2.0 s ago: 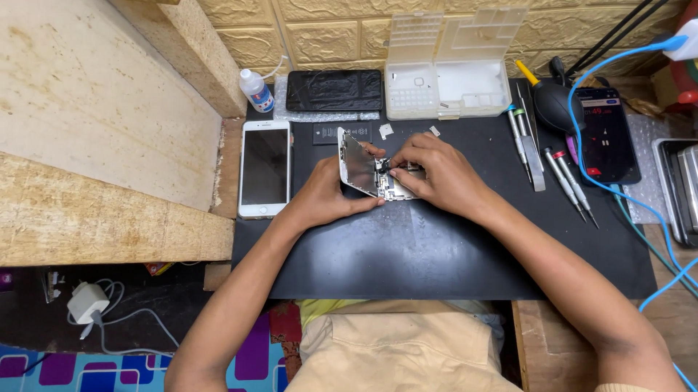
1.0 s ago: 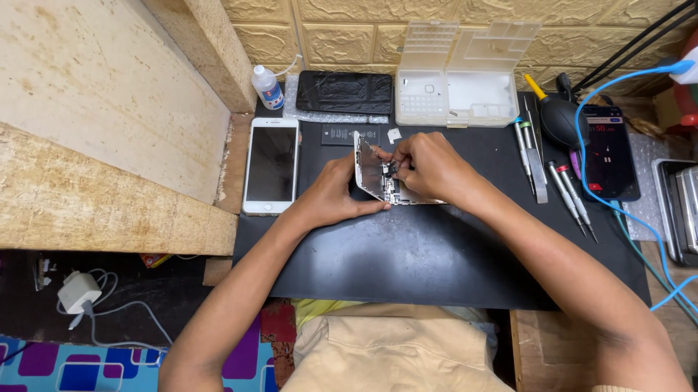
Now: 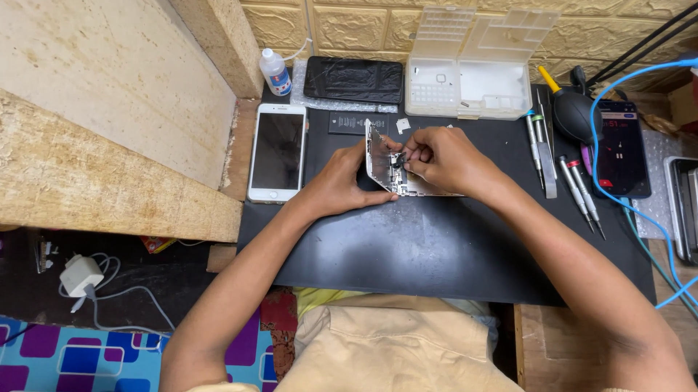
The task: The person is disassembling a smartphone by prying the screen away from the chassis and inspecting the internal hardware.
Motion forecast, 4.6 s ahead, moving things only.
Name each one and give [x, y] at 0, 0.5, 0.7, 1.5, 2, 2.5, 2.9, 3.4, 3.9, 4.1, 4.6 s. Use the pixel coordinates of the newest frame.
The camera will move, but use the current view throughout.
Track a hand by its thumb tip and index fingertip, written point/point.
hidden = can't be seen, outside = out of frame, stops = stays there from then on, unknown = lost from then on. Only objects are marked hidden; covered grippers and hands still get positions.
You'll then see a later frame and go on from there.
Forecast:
right hand: [413, 167]/[410, 163] [410, 167]/[407, 161] [408, 167]/[408, 163] [409, 168]/[408, 166] [411, 169]/[411, 161] [406, 165]/[413, 166] [401, 164]/[412, 166] [402, 163]/[416, 165] [399, 164]/[415, 165] [400, 164]/[415, 165] [411, 159]/[424, 166]

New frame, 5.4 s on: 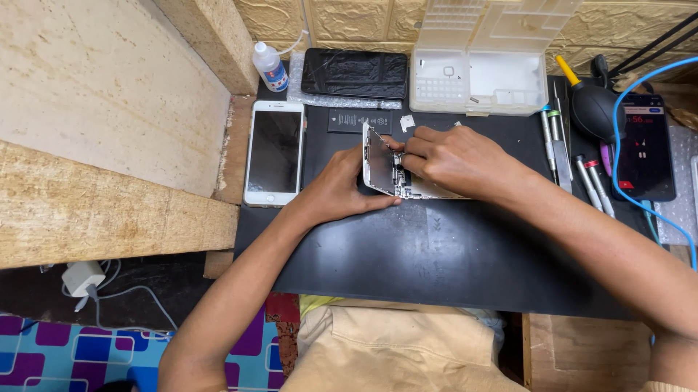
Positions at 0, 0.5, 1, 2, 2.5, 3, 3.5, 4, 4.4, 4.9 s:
right hand: [414, 159]/[423, 165] [413, 163]/[422, 165] [413, 167]/[420, 166] [419, 162]/[410, 156] [409, 168]/[414, 164] stops

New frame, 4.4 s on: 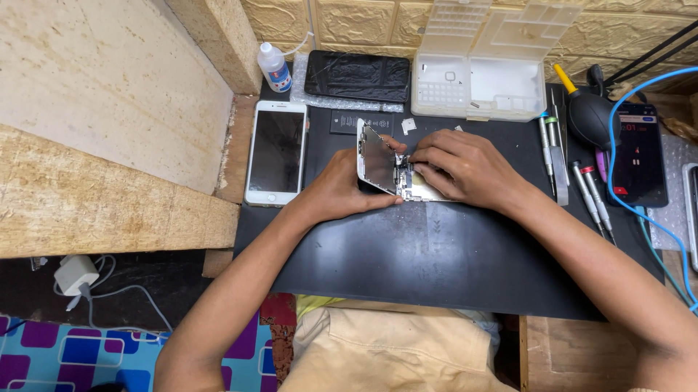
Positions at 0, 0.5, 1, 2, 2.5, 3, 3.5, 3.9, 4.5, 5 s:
right hand: [416, 164]/[417, 163] [413, 168]/[415, 166] [413, 167]/[414, 162] [414, 168]/[417, 165] [414, 167]/[417, 162] [416, 167]/[416, 160] [415, 168]/[415, 156] [414, 167]/[417, 162] [418, 167]/[417, 160] [486, 164]/[486, 156]

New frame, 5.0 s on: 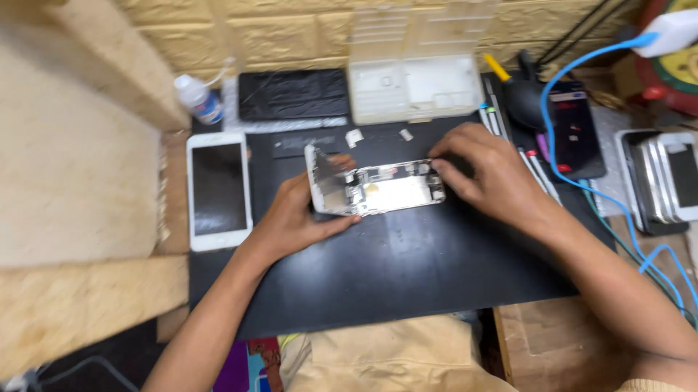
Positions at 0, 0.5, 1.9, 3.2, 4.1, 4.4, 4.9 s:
white phone screen assembly: [328, 182] [327, 185] [331, 184] [331, 185] [329, 183] [318, 175] [278, 155]
flat metal pry tool: [505, 161] [508, 155] [379, 167] [372, 170] [364, 172] [390, 158] [481, 165]
left hand: [356, 218]/[350, 168] [362, 216]/[362, 176] [356, 211]/[347, 155] [357, 212]/[348, 157] [357, 211]/[350, 163] [356, 210]/[347, 157] [299, 198]/[331, 145]
right hand: [434, 164]/[432, 156] [506, 180]/[526, 179] [385, 172]/[373, 167] [371, 182]/[373, 171] [370, 180]/[372, 172] [391, 170]/[389, 158] [479, 175]/[476, 156]

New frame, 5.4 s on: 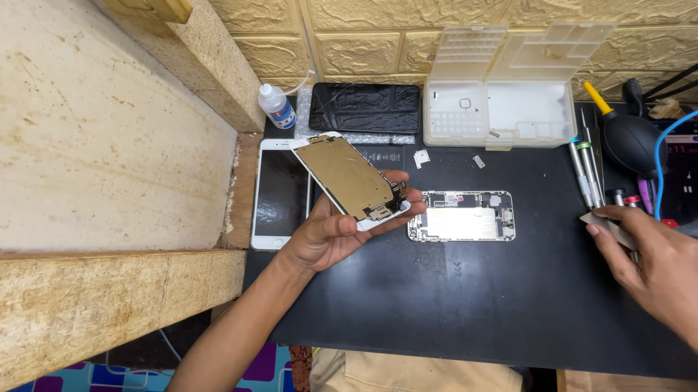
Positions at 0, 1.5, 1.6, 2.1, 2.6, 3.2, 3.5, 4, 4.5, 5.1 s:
white phone screen assembly: [348, 179] [365, 180] [364, 180] [333, 162] [354, 190] [356, 228] [358, 238] [358, 234] [367, 211] [367, 211]
flat metal pry tool: [606, 228] [608, 251] stops
left hand: [354, 225]/[401, 176] [398, 234]/[410, 178] [397, 234]/[410, 178] [376, 218]/[376, 149] [333, 202]/[359, 208] [337, 239]/[345, 242] [339, 254]/[324, 218] [374, 276]/[317, 223] [384, 271]/[322, 231] [378, 282]/[318, 230]
right hand: [594, 228]/[600, 215] [427, 212]/[418, 214] [428, 215]/[421, 215] [441, 202]/[435, 186] [491, 251]/[489, 190] [493, 252]/[493, 204] [495, 252]/[497, 205] [496, 253]/[499, 206] [491, 248]/[500, 213] [550, 229]/[560, 198]

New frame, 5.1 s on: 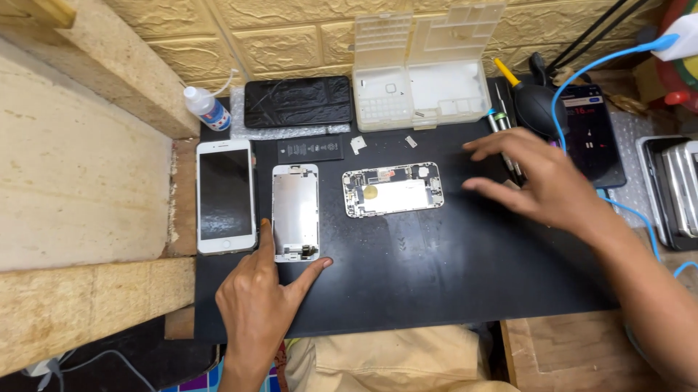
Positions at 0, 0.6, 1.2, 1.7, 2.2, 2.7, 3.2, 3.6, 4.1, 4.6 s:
flat metal pry tool: [524, 204] [524, 204] [523, 205] [586, 211] [587, 214] [588, 217] stops
red-capped silver screwdriver: [557, 186] [557, 186] [557, 186] [557, 186] [557, 186] [563, 177] [497, 161] [482, 187] [462, 196] [460, 198]
left hand: [327, 264]/[263, 223] [375, 226]/[364, 175] [370, 223]/[361, 190] [372, 226]/[360, 187] [373, 226]/[360, 190] [374, 226]/[361, 191] [375, 230]/[358, 183] [370, 226]/[358, 182] [358, 222]/[357, 183] [358, 223]/[355, 183]
right hand: [470, 190]/[475, 162] [520, 181]/[523, 168] [534, 225]/[543, 217] [599, 231]/[604, 229] [551, 198]/[570, 206] [555, 198]/[571, 201] [463, 177]/[489, 149] [460, 198]/[519, 159] [447, 204]/[481, 168] [445, 212]/[486, 169]

